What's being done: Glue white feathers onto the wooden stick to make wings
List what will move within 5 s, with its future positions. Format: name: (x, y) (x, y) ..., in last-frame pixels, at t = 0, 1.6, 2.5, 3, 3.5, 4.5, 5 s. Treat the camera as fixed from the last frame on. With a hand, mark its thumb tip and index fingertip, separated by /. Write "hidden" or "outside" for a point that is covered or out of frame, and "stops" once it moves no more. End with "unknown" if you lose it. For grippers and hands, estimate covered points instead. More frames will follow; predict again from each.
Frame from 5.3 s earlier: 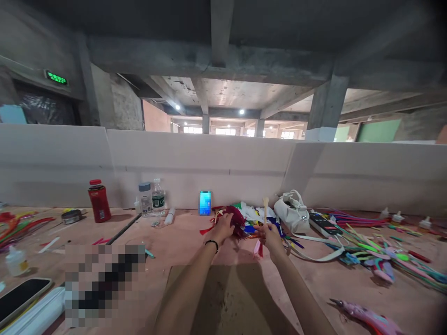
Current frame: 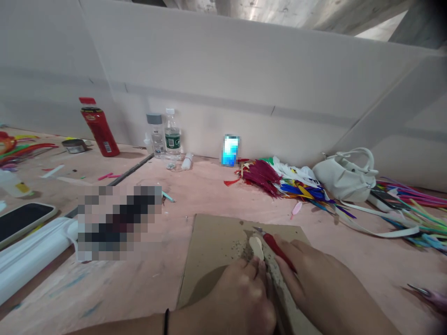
wooden stick with red tassel: (264, 270) (259, 279) stops
red craft knife: (277, 249) outside outside (357, 247) (357, 242) (357, 231) (357, 231)
left hand: (278, 308)/(269, 295) (246, 226)/(245, 236) unknown
right hand: (283, 259)/(269, 248) (325, 301)/(308, 267) (375, 327)/(355, 290) (327, 231)/(314, 218) (312, 203)/(308, 203) (290, 204)/(287, 204) (295, 175)/(299, 173)

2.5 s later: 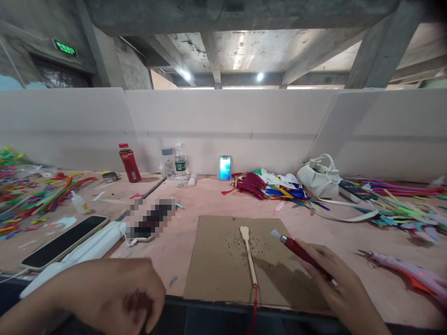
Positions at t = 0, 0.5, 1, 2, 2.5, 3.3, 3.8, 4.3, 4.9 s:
red craft knife: (300, 251) (291, 215) (290, 212) (289, 207) stops
small white feather tuft: hidden hidden hidden hidden hidden (271, 180) (255, 209) (251, 207) (232, 208)
left hand: (129, 327)/outside (221, 267)/(234, 268) (256, 258)/(254, 238) (253, 258)/(253, 239) unknown
right hand: (308, 263)/(296, 243) (293, 217)/(286, 210) (288, 201)/(288, 201) (274, 204)/(272, 205) (278, 181)/(282, 179) (267, 185)/(263, 184) (256, 206)/(253, 204) (248, 210)/(249, 214) (276, 185)/(277, 184)

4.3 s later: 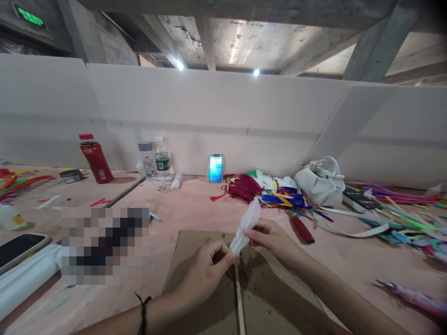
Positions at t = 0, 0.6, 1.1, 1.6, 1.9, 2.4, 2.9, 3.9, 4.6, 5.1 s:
small white feather tuft: (246, 226) (221, 226) (220, 227) hidden hidden hidden hidden hidden hidden hidden
bunch of white feathers: hidden hidden (271, 176) (220, 209) (217, 225) (227, 227) (236, 231) (206, 222) (201, 221) (201, 221)
bunch of white feathers: hidden hidden hidden hidden hidden hidden hidden (282, 182) (244, 207) (236, 231)
left hand: (235, 254)/(229, 264) (224, 237)/(210, 253) (222, 238)/(209, 253) (228, 238)/(228, 239) (229, 240)/(228, 253) (234, 244)/(231, 258) (235, 245)/(234, 256) (226, 246)/(227, 250) (228, 240)/(232, 245) (232, 248)/(226, 258)
right hand: (243, 232)/(243, 235) (274, 192)/(275, 190) (280, 176)/(283, 176) (242, 225)/(248, 226) (233, 247)/(238, 242) (230, 253)/(232, 253) (238, 238)/(235, 237) (271, 188)/(274, 187) (245, 227)/(246, 229) (234, 249)/(231, 244)

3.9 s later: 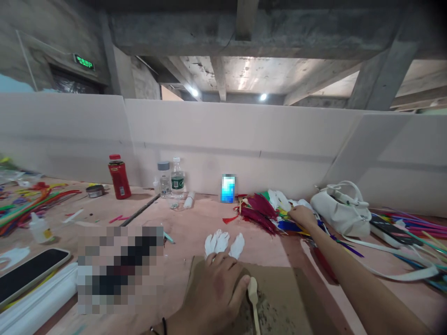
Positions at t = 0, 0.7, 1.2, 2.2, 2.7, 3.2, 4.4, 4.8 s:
bunch of white feathers: (300, 205) (264, 234) (256, 261) (227, 241) (228, 240) (226, 241) hidden hidden
bunch of white feathers: hidden hidden hidden (272, 198) (275, 198) (282, 182) (242, 236) (237, 251)
single white feather: hidden hidden hidden hidden hidden hidden (296, 253) (287, 261)
left hand: (246, 278)/(246, 282) (249, 271)/(253, 277) (254, 281)/(246, 293) (229, 269)/(238, 265) (230, 270)/(237, 267) (226, 272)/(233, 265) (240, 260)/(236, 282) (233, 256)/(231, 245)
right hand: (288, 211)/(291, 210) (267, 257)/(267, 258) (256, 283)/(251, 275) (284, 206)/(287, 205) (274, 199)/(277, 197) (281, 185)/(283, 185) (282, 247)/(276, 263) (271, 261)/(269, 269)

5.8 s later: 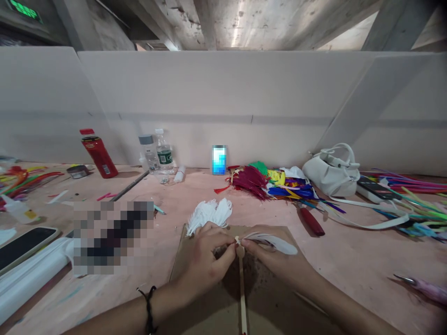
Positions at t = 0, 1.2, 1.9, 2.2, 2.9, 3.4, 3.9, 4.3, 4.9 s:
wooden stick with red tassel: (242, 283) (247, 285) (245, 260) (250, 266) (256, 273) (249, 256) (245, 274) (251, 279) (248, 278)
single white feather: hidden (282, 209) (265, 213) (257, 221) (248, 229) (220, 213) (212, 218) (218, 234) (216, 229)
left hand: (234, 244)/(240, 255) outside (231, 255)/(245, 255) (240, 262)/(248, 264) (252, 268)/(250, 277) (250, 236)/(243, 246) (249, 241)/(246, 247) (256, 243)/(248, 255) (248, 234)/(247, 248)

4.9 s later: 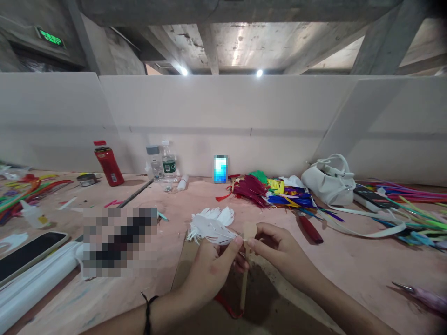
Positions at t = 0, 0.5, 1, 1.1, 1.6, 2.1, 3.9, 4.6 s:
wooden stick with red tassel: (246, 268) (261, 282) (254, 282) (254, 282) (250, 283) (253, 284) (253, 272) (256, 289)
left hand: (247, 236)/(247, 250) (251, 243)/(253, 253) (253, 250)/(248, 261) (256, 252)/(249, 269) (249, 249)/(244, 268) (246, 252)/(243, 274) unknown
right hand: (247, 241)/(248, 246) (247, 248)/(246, 250) (246, 244)/(242, 245) (244, 244)/(238, 244) (242, 248)/(239, 249) (242, 250)/(241, 253) (250, 247)/(248, 246) (251, 240)/(246, 239)

